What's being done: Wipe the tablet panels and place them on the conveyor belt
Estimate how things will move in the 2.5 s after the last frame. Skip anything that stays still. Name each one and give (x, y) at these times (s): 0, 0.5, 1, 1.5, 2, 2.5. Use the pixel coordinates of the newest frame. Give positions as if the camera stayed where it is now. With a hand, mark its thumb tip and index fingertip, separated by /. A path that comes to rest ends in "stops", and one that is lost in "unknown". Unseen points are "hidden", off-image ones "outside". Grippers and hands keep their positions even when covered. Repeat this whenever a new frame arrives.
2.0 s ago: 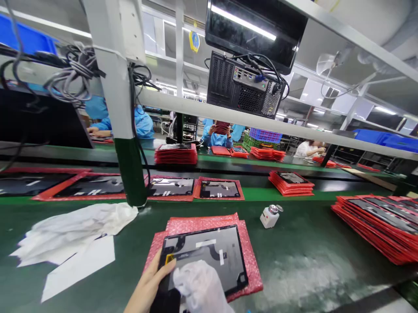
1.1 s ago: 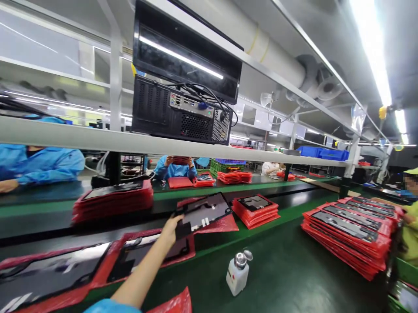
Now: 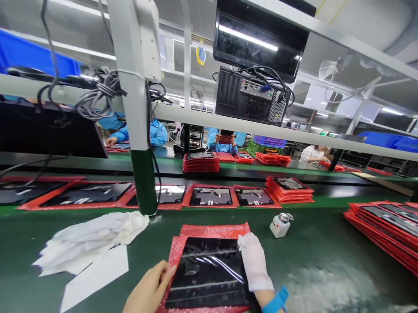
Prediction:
black tablet panel: (208, 271) (211, 271) (217, 268) (213, 257) (216, 280) (211, 281)
white wiping cloth: (243, 243) (244, 280) (226, 236) (237, 260) (216, 257) hidden
left hand: (175, 268)/(169, 282) (183, 258)/(179, 263) (191, 261)/(185, 246) (187, 258)/(197, 257) (193, 266)/(190, 252) (192, 266)/(191, 254)
right hand: (240, 238)/(235, 245) (237, 274)/(236, 290) (222, 232)/(217, 237) (238, 262)/(228, 267) (224, 253)/(213, 246) unknown

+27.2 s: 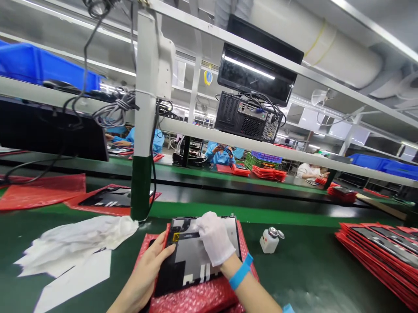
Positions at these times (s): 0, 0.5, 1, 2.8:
black tablet panel: (196, 254) (202, 249) (204, 221) (178, 200)
red bubble-wrap sleeve: (196, 294) (197, 293) (202, 254) (179, 209)
black tablet panel: hidden hidden (197, 277) (193, 259)
red bubble-wrap sleeve: hidden hidden (235, 276) (190, 302)
white wiping cloth: (199, 226) (199, 248) (254, 239) (215, 221)
left hand: (177, 240)/(175, 228) (180, 240)/(176, 227) (188, 214)/(186, 203) (169, 246)/(161, 232)
right hand: (201, 218)/(204, 215) (205, 248)/(201, 248) (251, 226)/(252, 237) (208, 222)/(207, 226)

